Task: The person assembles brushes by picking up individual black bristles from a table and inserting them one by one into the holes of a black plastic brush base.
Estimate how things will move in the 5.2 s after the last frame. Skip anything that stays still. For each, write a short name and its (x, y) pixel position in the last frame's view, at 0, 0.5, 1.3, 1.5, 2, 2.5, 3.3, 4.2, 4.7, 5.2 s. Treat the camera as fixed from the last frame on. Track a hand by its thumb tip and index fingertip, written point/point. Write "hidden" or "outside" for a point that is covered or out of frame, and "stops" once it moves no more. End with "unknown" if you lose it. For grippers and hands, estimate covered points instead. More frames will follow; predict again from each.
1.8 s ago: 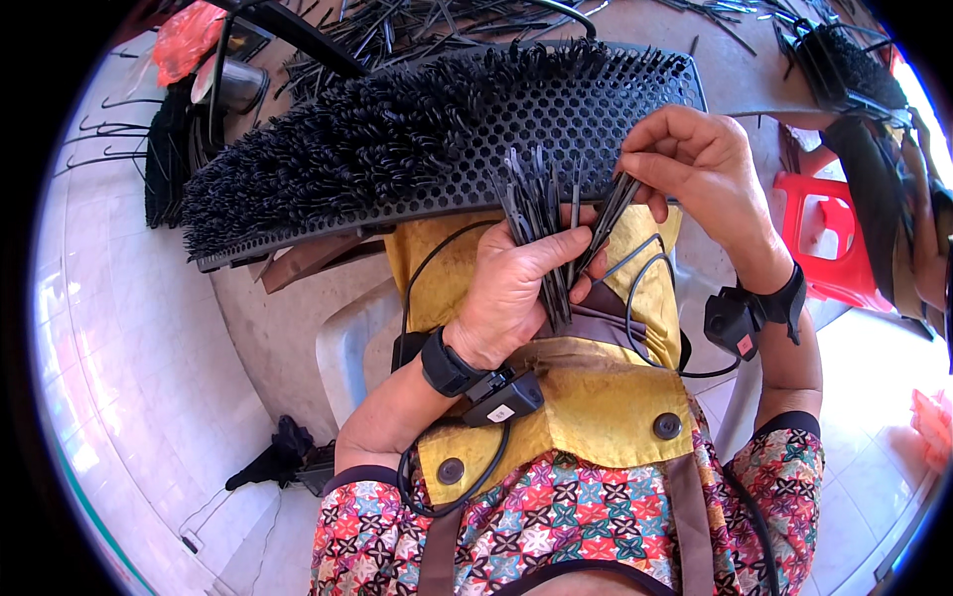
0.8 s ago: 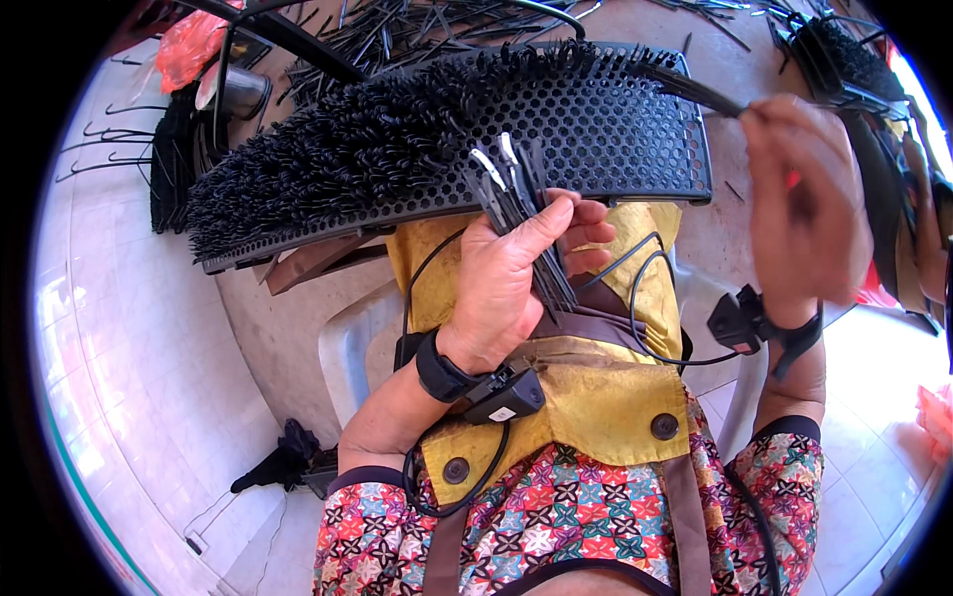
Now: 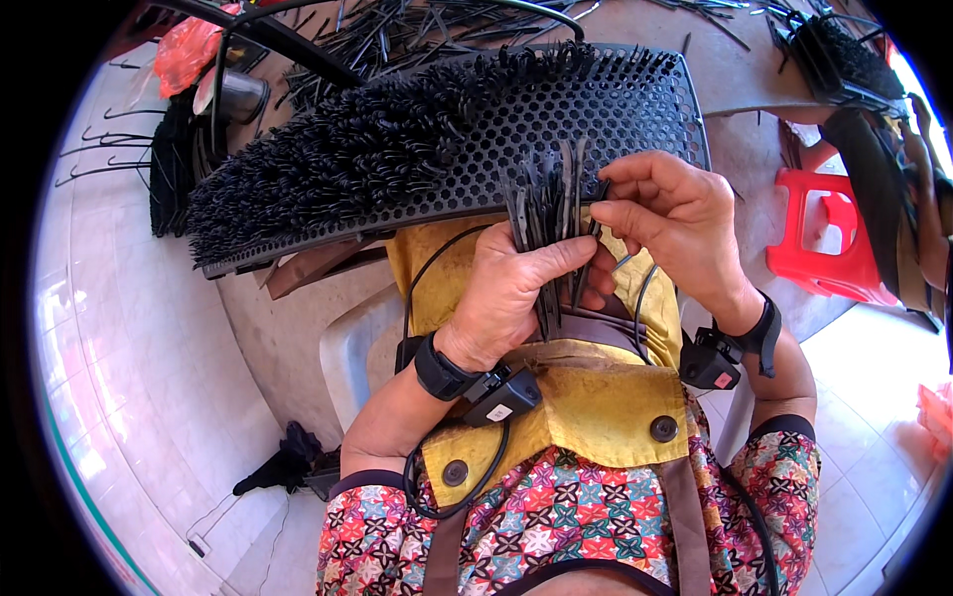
bundle of black bristles: (548, 235) (542, 236) (543, 232) (535, 231) (529, 230) (539, 237) stops
black bristle: (590, 238) (594, 223) (601, 61) hidden hidden hidden hidden hidden hidden hidden
black bristle: hidden hidden (589, 213) (582, 208) (608, 49) hidden hidden hidden hidden hidden
black bristle: hidden hidden hidden hidden hidden hidden hidden (632, 55) (607, 55) hidden
left hand: (587, 241)/(598, 232) (588, 242)/(593, 230) (584, 234)/(589, 231) (575, 229)/(584, 224) (557, 225)/(569, 220) (573, 232)/(582, 227) (572, 235)/(579, 223) (561, 226)/(576, 221) (574, 233)/(579, 222) (585, 239)/(585, 229)
right hand: (599, 209)/(604, 183) (611, 205)/(608, 174) (610, 61)/(604, 37) (593, 134)/(594, 107) (628, 42)/(639, 25) (569, 145)/(571, 121) (626, 69)/(618, 38) (652, 58)/(665, 30) (618, 62)/(612, 38) (592, 160)/(594, 132)

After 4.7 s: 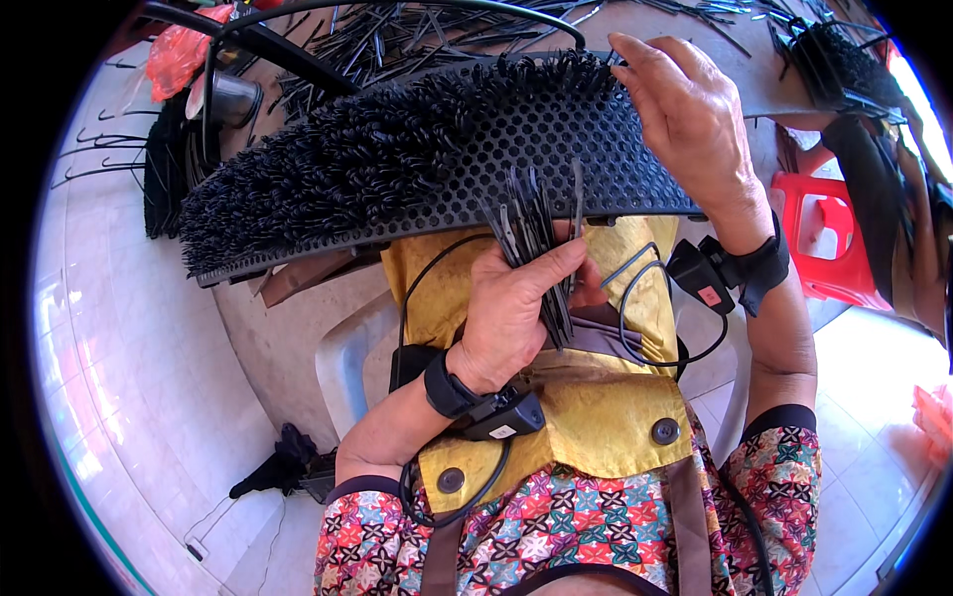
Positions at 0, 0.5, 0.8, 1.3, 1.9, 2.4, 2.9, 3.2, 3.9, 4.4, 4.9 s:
bundle of black bristles: (536, 253) (542, 255) (545, 253) (552, 261) (555, 254) (555, 254) (568, 268) stops
black bristle: (578, 216) (585, 232) (634, 174) (629, 63) hidden hidden hidden hidden hidden hidden hidden
black bristle: hidden hidden hidden hidden (619, 211) (661, 69) hidden hidden hidden hidden hidden
black bristle: hidden hidden hidden hidden hidden hidden (596, 219) (655, 145) (665, 70) hidden hidden
left hand: (574, 247)/(579, 235) (585, 253)/(584, 242) (579, 244)/(585, 239) (587, 261)/(599, 245) (580, 239)/(595, 232) (581, 243)/(596, 237) (598, 255)/(615, 250) (604, 265)/(617, 268) (599, 256)/(614, 259) (600, 255)/(616, 259) (605, 256)/(623, 255)
right hand: (623, 72)/(618, 47) (594, 174)/(596, 144) (667, 125)/(667, 106) (641, 62)/(632, 37) (653, 166)/(659, 146) (681, 59)/(690, 38) (609, 166)/(605, 153) (714, 103)/(706, 91) (674, 58)/(671, 47) (660, 86)/(656, 64) (621, 226)/(611, 196)

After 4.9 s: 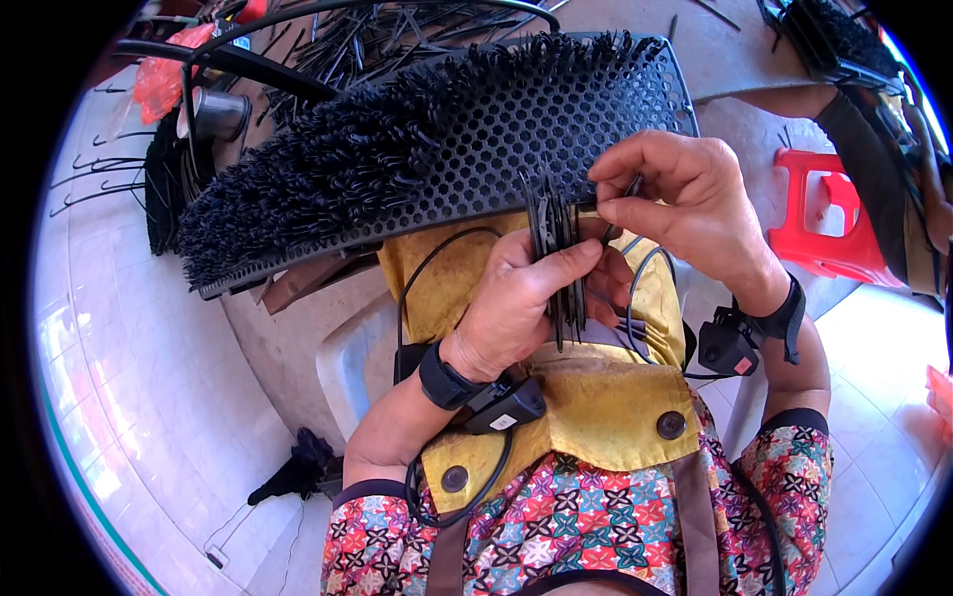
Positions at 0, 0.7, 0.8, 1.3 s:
black bristle: (618, 218) (661, 74) (662, 54) (642, 37)
right hand: (609, 209)/(596, 178) (718, 49)/(724, 36) (709, 35)/(717, 22) (660, 34)/(662, 13)

